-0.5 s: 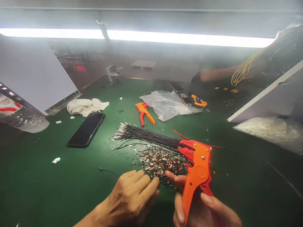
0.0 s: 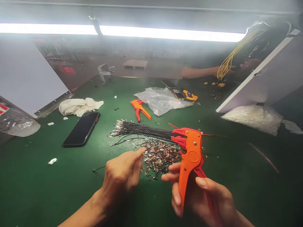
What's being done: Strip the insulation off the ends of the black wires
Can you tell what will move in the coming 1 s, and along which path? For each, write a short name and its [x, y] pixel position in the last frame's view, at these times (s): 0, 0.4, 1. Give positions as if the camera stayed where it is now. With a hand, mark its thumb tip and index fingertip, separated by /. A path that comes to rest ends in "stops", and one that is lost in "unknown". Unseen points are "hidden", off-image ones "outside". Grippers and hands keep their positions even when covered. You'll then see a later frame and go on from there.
orange and red wire stripper: [192, 159] [186, 170] [187, 174]
single black wire: [103, 167] [101, 167] [89, 177]
left hand: [140, 158]/[146, 152] [137, 159]/[141, 162] [139, 162]/[142, 168]
right hand: [194, 178]/[170, 167] [199, 210]/[170, 190] [193, 210]/[167, 191]

